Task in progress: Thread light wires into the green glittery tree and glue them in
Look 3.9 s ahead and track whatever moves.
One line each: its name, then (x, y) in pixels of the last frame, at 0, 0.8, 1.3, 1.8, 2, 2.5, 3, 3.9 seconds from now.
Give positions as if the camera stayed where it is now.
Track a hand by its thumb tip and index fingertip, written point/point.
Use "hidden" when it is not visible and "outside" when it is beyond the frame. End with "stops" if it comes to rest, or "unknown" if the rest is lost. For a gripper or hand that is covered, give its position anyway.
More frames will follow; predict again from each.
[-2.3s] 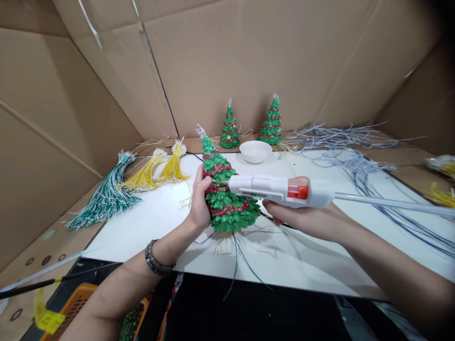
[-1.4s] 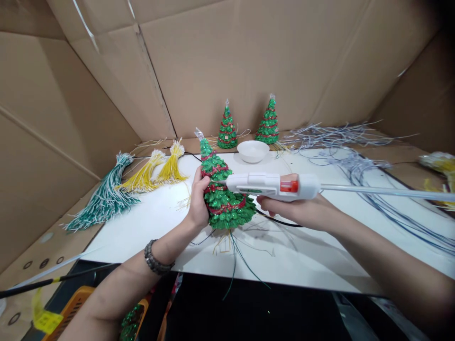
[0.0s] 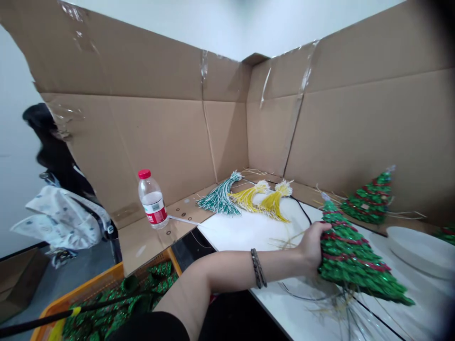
green glittery Christmas tree: hidden (348, 245) (351, 247) (349, 249) (352, 252) (359, 258) (358, 259) (360, 261)

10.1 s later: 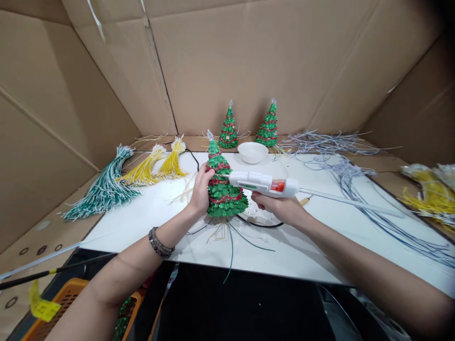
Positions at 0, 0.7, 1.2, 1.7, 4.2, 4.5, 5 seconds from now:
green glittery Christmas tree: (222, 186) (221, 186) (221, 186) (221, 185) (216, 179) (222, 168) (229, 169)
white hot glue gun: (263, 184) (263, 185) (262, 184) (262, 184) (254, 151) (259, 151) (259, 151)
left hand: (214, 169)/(219, 166) (214, 169)/(218, 165) (214, 169)/(218, 166) (214, 169)/(218, 166) (206, 161)/(211, 162) (207, 153)/(220, 154) (212, 153)/(227, 152)
right hand: (252, 197)/(257, 200) (255, 198)/(261, 202) (256, 199)/(261, 202) (256, 197)/(262, 200) (261, 157)/(253, 152) (250, 189)/(236, 185) (232, 187)/(220, 188)

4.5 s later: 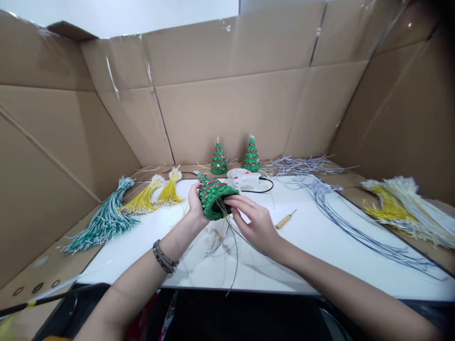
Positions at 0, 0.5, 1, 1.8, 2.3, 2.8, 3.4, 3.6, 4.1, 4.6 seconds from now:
green glittery Christmas tree: (213, 194) (219, 195) (212, 196) (212, 196) (209, 195) (212, 197) (216, 200) (217, 200) (218, 201) (219, 204)
left hand: (201, 182)/(211, 183) (205, 182)/(216, 181) (193, 182)/(209, 181) (194, 180)/(210, 180) (190, 176)/(207, 178) unknown
right hand: (235, 210)/(224, 207) (223, 210)/(212, 211) (227, 212)/(224, 217) (227, 210)/(248, 226) (227, 210)/(242, 225) (246, 200)/(244, 204) (235, 206)/(230, 193) (235, 206)/(230, 192) (235, 206)/(230, 193) (230, 209)/(229, 191)

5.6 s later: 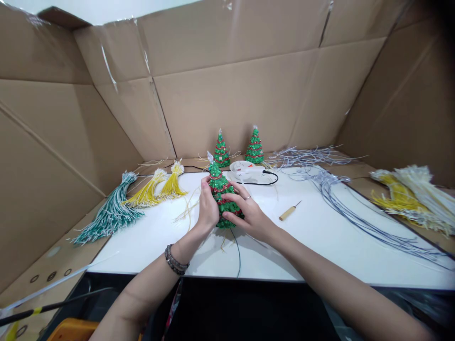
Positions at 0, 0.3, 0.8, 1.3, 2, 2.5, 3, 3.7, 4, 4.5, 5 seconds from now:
green glittery Christmas tree: (221, 196) (231, 188) (281, 154) (284, 166) (274, 175) (278, 174) (278, 173) (266, 183) (263, 184) (270, 188) (299, 188)
yellow light wire: hidden hidden hidden hidden hidden (193, 204) (194, 136) (213, 172) (208, 167) (196, 155) (196, 166)
left hand: (202, 180)/(216, 178) (201, 166)/(221, 173) (205, 188)/(205, 187) (203, 176)/(202, 176) (212, 198)/(219, 194) (231, 207)/(232, 210) (194, 115)/(198, 128) (216, 172)/(221, 174) (211, 169)/(214, 173) (213, 168)/(217, 173) (226, 175)/(226, 181)
right hand: (225, 213)/(220, 199) (238, 190)/(236, 180) (302, 142)/(291, 145) (301, 158)/(291, 158) (289, 176)/(279, 157) (295, 174)/(288, 168) (294, 172)/(286, 167) (281, 180)/(273, 170) (278, 183)/(268, 168) (291, 184)/(263, 174) (298, 173)/(266, 175)

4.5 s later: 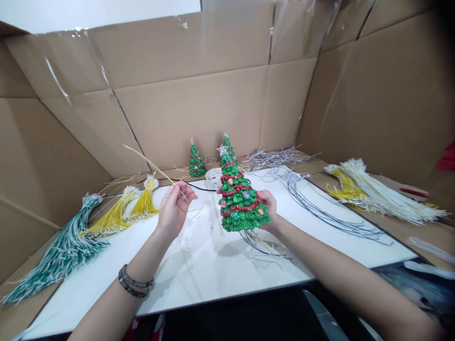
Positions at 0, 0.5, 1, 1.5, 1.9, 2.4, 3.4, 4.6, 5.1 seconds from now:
green glittery Christmas tree: (238, 197) (263, 194) (233, 190) (232, 192) (231, 193) (231, 193) (230, 195) (230, 194) (226, 201)
yellow light wire: (160, 171) (161, 182) (163, 194) (173, 222) (170, 240) (173, 242) (177, 256) (179, 249) (180, 218)
left hand: (181, 183)/(186, 187) (194, 189)/(198, 194) (200, 193)/(196, 194) (214, 216)/(216, 215) (213, 215)/(215, 214) (220, 223)/(222, 222) (219, 219)/(221, 217) (216, 211)/(211, 216) (214, 201)/(210, 204)
right hand: (255, 191)/(230, 184) (260, 180)/(234, 183) (240, 191)/(238, 173) (236, 195)/(239, 173) (234, 197)/(238, 174) (233, 198)/(238, 174) (231, 201)/(235, 174) (230, 196)/(236, 178) (227, 190)/(230, 187)

